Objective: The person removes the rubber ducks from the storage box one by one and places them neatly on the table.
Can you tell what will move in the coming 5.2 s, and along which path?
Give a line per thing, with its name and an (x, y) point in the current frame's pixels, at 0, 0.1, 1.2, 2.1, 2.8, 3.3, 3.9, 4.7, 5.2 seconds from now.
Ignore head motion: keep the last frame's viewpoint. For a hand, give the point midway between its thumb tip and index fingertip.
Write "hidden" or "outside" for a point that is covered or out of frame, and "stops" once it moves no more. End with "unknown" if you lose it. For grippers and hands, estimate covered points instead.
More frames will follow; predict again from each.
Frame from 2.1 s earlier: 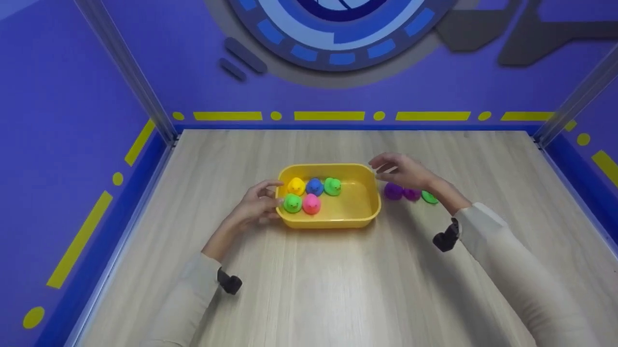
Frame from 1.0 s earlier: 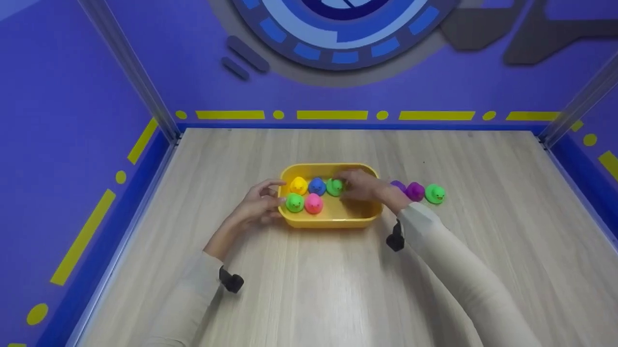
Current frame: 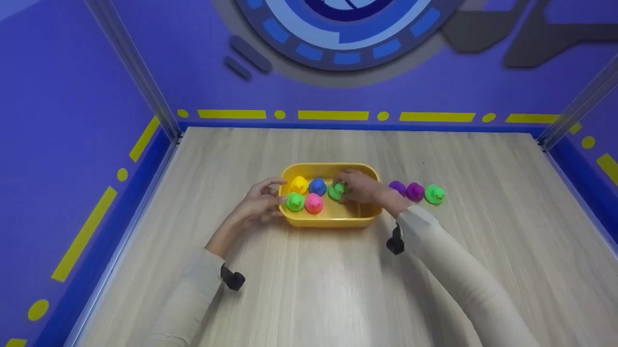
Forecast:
green rubber duck: (336, 191) (336, 188) (355, 177) (370, 173) (405, 165) (432, 168) (455, 176) (465, 183) (457, 196)
right hand: (339, 196) (340, 194) (357, 185) (373, 181) (407, 174) (432, 175) (456, 181) (466, 189) (460, 201)

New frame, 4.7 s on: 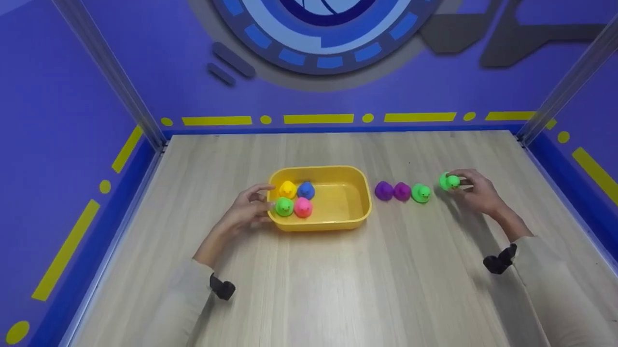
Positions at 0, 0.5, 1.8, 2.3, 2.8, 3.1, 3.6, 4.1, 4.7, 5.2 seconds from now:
green rubber duck: (449, 181) (442, 194) stops
right hand: (451, 187) (445, 198) (452, 198) (460, 185) (436, 176) (418, 174) (390, 175) (366, 174) (340, 184) (324, 198)

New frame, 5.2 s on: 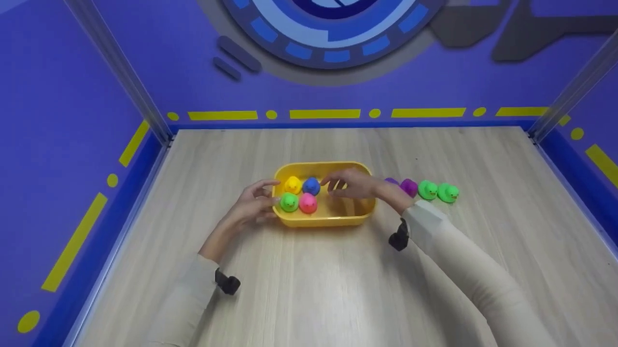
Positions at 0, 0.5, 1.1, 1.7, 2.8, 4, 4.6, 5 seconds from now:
pink rubber duck: (307, 202) (307, 202) (307, 207) (312, 208) (328, 188) (380, 168) (398, 172) (413, 168)
right hand: (329, 194) (314, 205) (312, 211) (316, 212) (332, 193) (385, 175) (402, 178) (417, 176)

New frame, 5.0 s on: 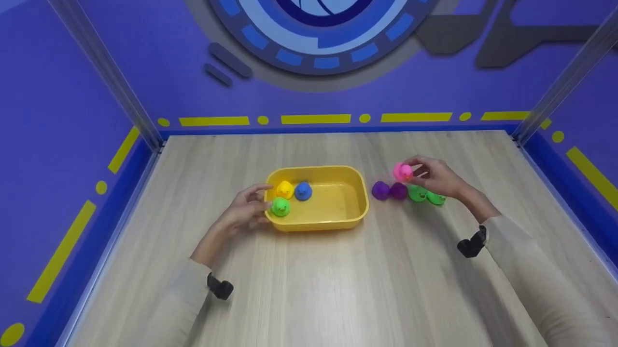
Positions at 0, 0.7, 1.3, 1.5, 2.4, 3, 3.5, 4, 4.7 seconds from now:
pink rubber duck: (403, 172) (433, 175) (459, 184) (460, 194) (455, 197) stops
right hand: (407, 179) (437, 180) (462, 189) (464, 196) (459, 202) (473, 195) (465, 188) (429, 183) (391, 176)

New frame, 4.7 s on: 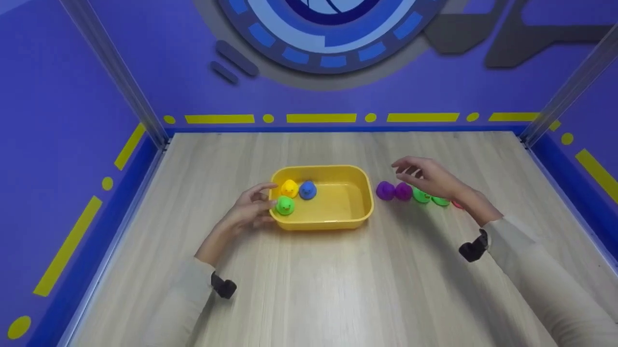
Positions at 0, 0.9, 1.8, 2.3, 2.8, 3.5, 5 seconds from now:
blue rubber duck: (307, 190) (307, 190) (307, 190) (307, 190) (308, 192) (319, 197) (380, 170)
right hand: (397, 177) (352, 175) (326, 179) (315, 189) (310, 197) (320, 205) (379, 178)

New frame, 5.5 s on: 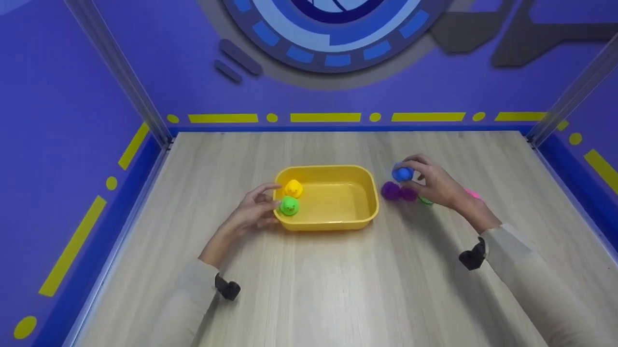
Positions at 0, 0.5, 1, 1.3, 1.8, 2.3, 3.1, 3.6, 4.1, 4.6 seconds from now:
blue rubber duck: (403, 173) (421, 176) (441, 175) (453, 174) (470, 180) (484, 185) (493, 194) (489, 201) stops
right hand: (402, 180) (421, 183) (441, 182) (452, 182) (471, 186) (485, 190) (493, 199) (490, 204) (488, 203) (496, 205)

